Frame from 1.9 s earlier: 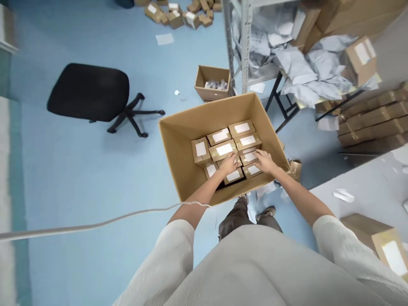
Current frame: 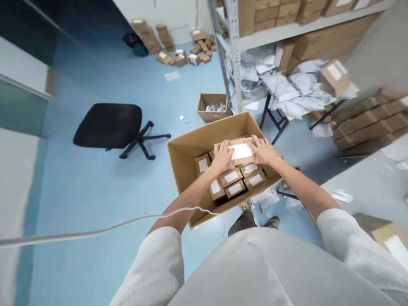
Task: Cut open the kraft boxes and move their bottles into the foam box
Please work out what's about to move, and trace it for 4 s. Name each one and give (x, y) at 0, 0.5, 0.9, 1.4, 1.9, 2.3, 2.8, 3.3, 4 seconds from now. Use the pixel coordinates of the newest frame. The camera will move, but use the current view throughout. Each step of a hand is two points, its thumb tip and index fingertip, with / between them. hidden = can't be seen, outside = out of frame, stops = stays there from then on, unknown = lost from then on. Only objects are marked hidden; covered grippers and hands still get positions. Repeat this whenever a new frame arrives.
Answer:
kraft box with white label: (241, 152) (321, 174) (342, 206) (345, 202) (353, 210) stops
left hand: (232, 167)/(234, 152) (310, 188)/(324, 172) (338, 220)/(355, 208) (351, 216)/(362, 210) (301, 187)/(305, 176) (249, 171)/(251, 162) (234, 165)/(235, 159) (238, 169)/(241, 159) (237, 168)/(238, 157)
right hand: (251, 163)/(245, 140) (336, 200)/(347, 171) (362, 237)/(372, 211) (363, 233)/(377, 213) (320, 191)/(321, 175) (268, 170)/(264, 160) (248, 164)/(246, 159) (244, 164)/(242, 153) (248, 165)/(242, 153)

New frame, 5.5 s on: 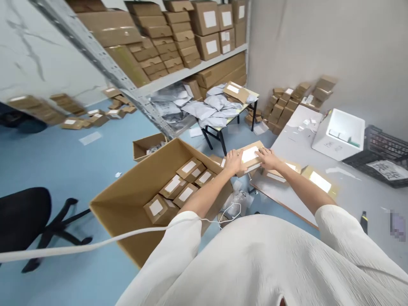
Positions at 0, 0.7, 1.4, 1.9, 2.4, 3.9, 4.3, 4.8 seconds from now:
kraft box with white label: (284, 173) (298, 172) (313, 179) (314, 177) (312, 178) (296, 163) stops
kraft box with white label: (250, 156) (275, 157) (286, 159) (280, 155) (278, 158) (276, 153) (277, 152) (278, 150)
kraft box with yellowish tape and labels: (319, 183) (319, 183) (319, 183) (319, 183) (319, 183) (319, 183) (319, 183) (346, 206)
left hand: (246, 169)/(242, 149) (277, 167)/(270, 153) (291, 166)/(281, 154) (277, 153)/(275, 153) (274, 153)/(273, 148) (285, 166)/(289, 158) (291, 167)/(295, 159) (335, 192)/(342, 186)
right hand: (261, 165)/(254, 151) (297, 181)/(295, 172) (305, 179)/(308, 169) (308, 173)/(307, 164) (308, 173)/(313, 165) (308, 165)/(305, 164) (312, 171)/(312, 167) (344, 198)/(345, 191)

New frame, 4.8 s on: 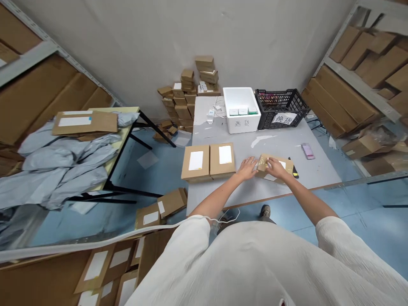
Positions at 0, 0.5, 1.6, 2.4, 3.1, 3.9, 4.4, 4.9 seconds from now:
kraft box with yellowish tape and labels: (275, 167) (278, 156) (271, 162) (277, 153) (276, 155) (275, 160) (276, 160) (277, 151)
left hand: (256, 171)/(258, 160) (268, 162)/(265, 151) (261, 160)/(255, 151) (266, 153)/(259, 150) (267, 157)/(260, 148) (264, 163)/(261, 158) (267, 159)/(259, 152) (266, 151)/(258, 144)
right hand: (266, 168)/(265, 160) (279, 149)/(276, 145) (282, 155)/(282, 148) (291, 150)/(289, 146) (288, 154)/(287, 144) (289, 158)/(287, 156) (286, 156)/(286, 150) (289, 148)/(291, 143)

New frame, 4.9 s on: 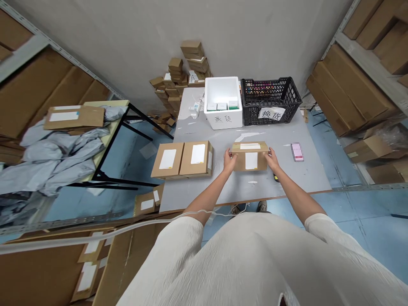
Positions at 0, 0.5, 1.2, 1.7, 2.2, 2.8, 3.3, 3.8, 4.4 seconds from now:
kraft box with yellowish tape and labels: (250, 156) (251, 163) (251, 164) (250, 157) (245, 157) (256, 156) (248, 155) (238, 156) (248, 161)
left hand: (236, 156)/(229, 147) (235, 162)/(232, 159) (237, 164)/(236, 160) (254, 157)/(251, 148) (246, 157)/(249, 152) (251, 160)/(256, 155) (259, 160)/(256, 153) (234, 158)/(236, 150) (235, 167)/(235, 160)
right hand: (263, 154)/(269, 146) (266, 160)/(266, 159) (266, 160)/(266, 158) (264, 153)/(262, 151) (253, 158)/(262, 150) (264, 156)/(267, 147) (266, 150)/(263, 147) (254, 160)/(256, 160) (263, 161)/(264, 159)

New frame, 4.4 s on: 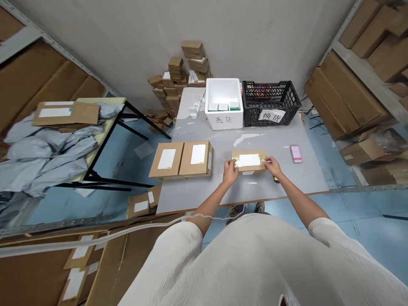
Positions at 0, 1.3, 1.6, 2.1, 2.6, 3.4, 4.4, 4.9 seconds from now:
black and yellow utility knife: (276, 178) hidden (260, 160) (215, 177) (213, 175) (215, 171) (282, 160) (302, 158)
left hand: (236, 168)/(236, 160) (243, 177)/(248, 167) (240, 179)/(247, 169) (238, 183)/(243, 171) (237, 183)/(243, 171) (237, 182)/(243, 170) (243, 178)/(247, 166) (247, 172)/(246, 164)

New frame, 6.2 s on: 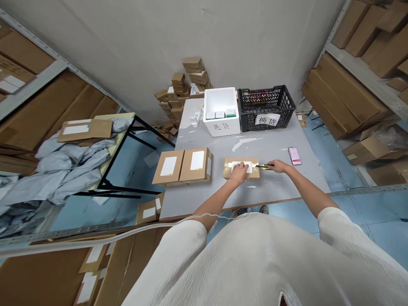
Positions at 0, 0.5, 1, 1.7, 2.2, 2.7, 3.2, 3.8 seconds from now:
black and yellow utility knife: (266, 167) (270, 172) (271, 169) (266, 170) (267, 169) (267, 168) (268, 165) (261, 157)
left hand: (247, 179)/(247, 169) (246, 178)/(247, 169) (246, 169)/(247, 162) (245, 169)/(249, 158) (243, 169)/(249, 157) (244, 169)/(249, 157) (244, 168)/(248, 158) (246, 172)/(245, 162)
right hand: (268, 167)/(267, 169) (266, 172)/(269, 175) (268, 168)/(269, 169) (267, 173)/(264, 168) (267, 172)/(264, 165) (268, 170)/(265, 165) (269, 168)/(266, 164) (263, 160)/(263, 155)

